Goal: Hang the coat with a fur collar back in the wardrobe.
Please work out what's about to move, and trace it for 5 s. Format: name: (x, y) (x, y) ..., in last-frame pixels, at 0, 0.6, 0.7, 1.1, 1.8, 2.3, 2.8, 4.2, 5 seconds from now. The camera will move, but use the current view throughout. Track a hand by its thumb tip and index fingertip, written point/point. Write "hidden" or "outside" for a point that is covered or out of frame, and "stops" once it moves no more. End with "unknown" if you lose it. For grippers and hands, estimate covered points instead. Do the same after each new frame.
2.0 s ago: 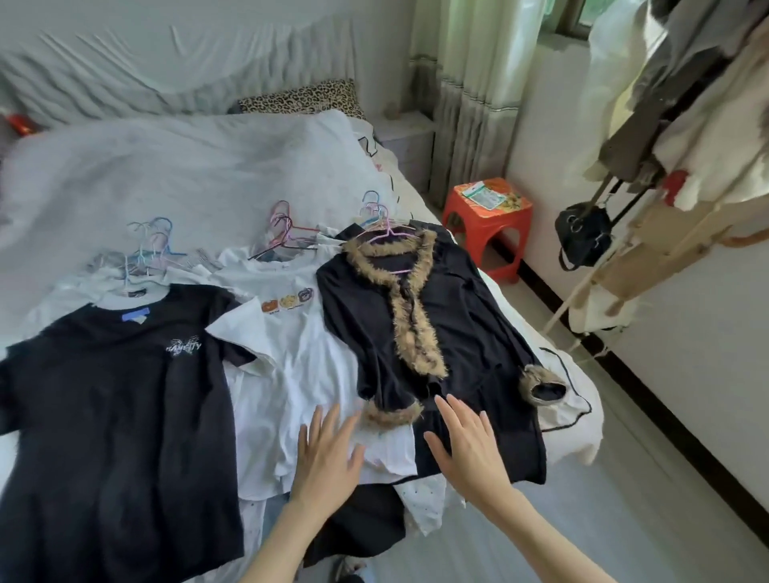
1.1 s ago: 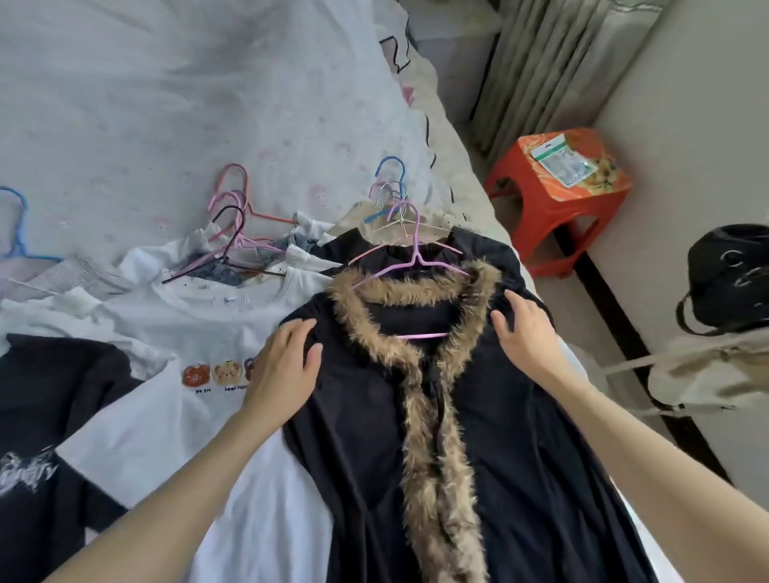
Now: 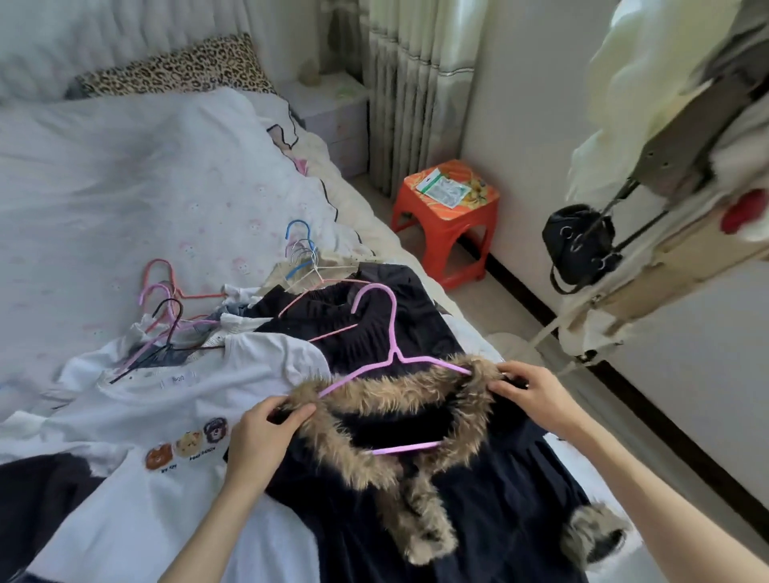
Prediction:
black fur-collared coat on pink hanger: (423, 481) outside outside hidden hidden hidden hidden hidden hidden
left hand: (311, 403)/(298, 402) outside outside unknown
right hand: (486, 385)/(482, 374) outside unknown

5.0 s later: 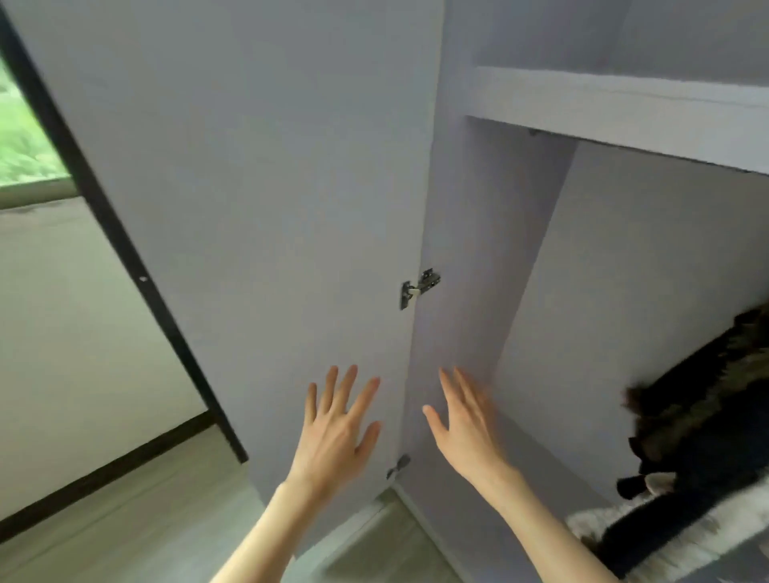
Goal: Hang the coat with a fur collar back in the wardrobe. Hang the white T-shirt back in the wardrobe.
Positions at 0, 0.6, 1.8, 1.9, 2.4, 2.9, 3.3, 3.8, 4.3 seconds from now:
left hand: (376, 417)/(368, 385) outside unknown
right hand: (425, 398)/(441, 361) outside unknown

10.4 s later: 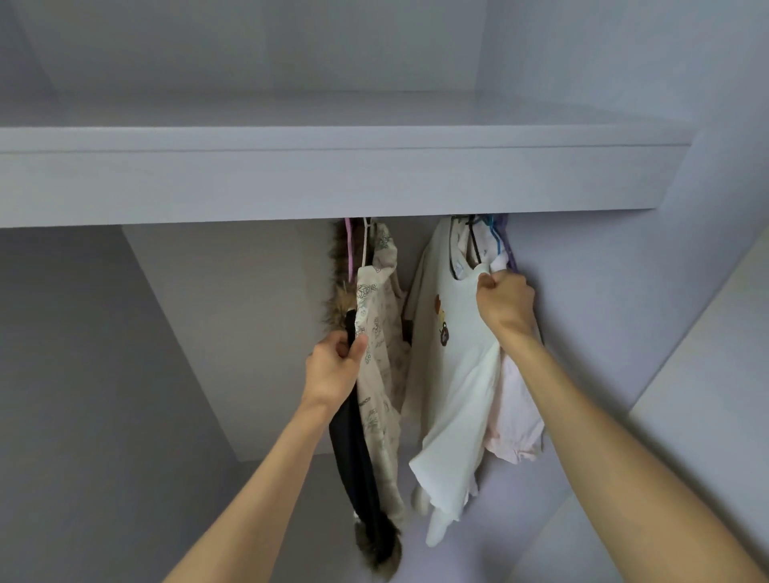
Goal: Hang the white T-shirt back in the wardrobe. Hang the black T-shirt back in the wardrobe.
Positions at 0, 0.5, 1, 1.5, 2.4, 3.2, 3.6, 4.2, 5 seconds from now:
black fur-collared coat on pink hanger: (346, 403) (344, 421) (357, 379) stops
white bear-print T-shirt on dark hanger: (454, 373) (463, 374) (470, 364) stops
cream patterned garment on white hanger: (380, 367) (373, 379) (407, 354) stops
left hand: (363, 332)/(352, 355) (361, 352)/(341, 335) (221, 550)/(214, 502) outside unknown
right hand: (493, 274)/(486, 290) (510, 306)/(514, 286) (285, 492)/(290, 438) outside unknown

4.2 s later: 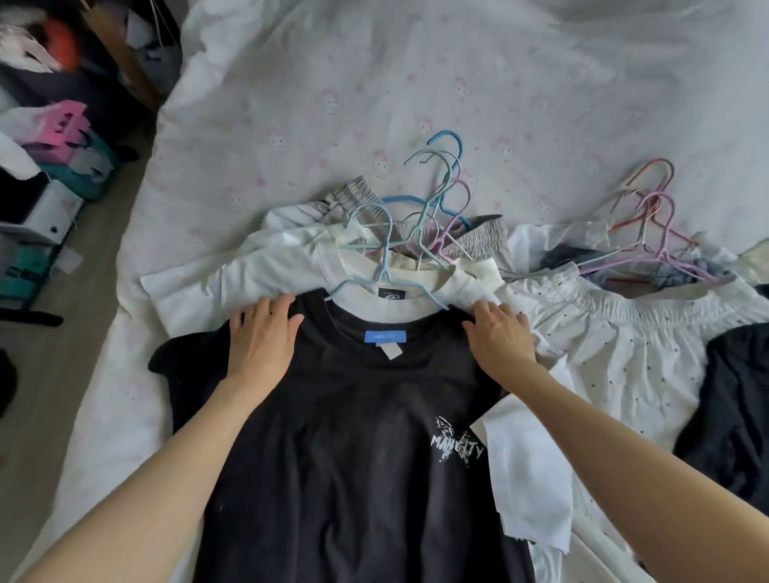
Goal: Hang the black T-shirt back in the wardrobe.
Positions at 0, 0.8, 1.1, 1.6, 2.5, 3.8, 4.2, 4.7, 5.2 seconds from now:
black logo T-shirt on light blue hanger: (361, 451) outside outside hidden hidden hidden hidden hidden hidden
left hand: (293, 319)/(282, 306) outside/(559, 519) unknown
right hand: (467, 316)/(478, 310) outside unknown

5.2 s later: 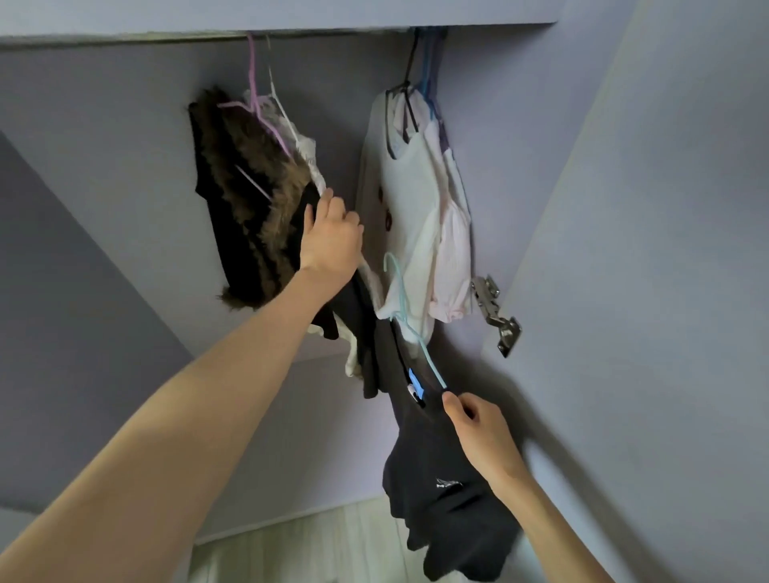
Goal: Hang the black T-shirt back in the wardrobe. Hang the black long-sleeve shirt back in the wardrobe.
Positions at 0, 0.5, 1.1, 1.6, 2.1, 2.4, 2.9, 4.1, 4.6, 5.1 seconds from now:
black fur-collared coat on pink hanger: (270, 222) (213, 263) (205, 321) (204, 310) (170, 306) (176, 348) (176, 348) hidden hidden hidden
black logo T-shirt on light blue hanger: (445, 469) (396, 428) (375, 282) (402, 274) (405, 273) (398, 278) (398, 278) hidden hidden hidden
cream patterned garment on white hanger: (354, 258) (239, 245) (240, 293) (259, 259) (256, 253) (264, 256) (264, 256) hidden hidden hidden
left hand: (354, 224)/(346, 222) (214, 198)/(201, 204) (209, 203)/(208, 210) (207, 207)/(205, 217) (204, 213)/(192, 217) (202, 267)/(185, 235) outside unknown
right hand: (446, 393)/(467, 422) (384, 348)/(395, 373) (367, 184)/(370, 216) (401, 169)/(410, 196) (402, 185)/(416, 189) (337, 229)/(350, 208) outside/(107, 529) unknown

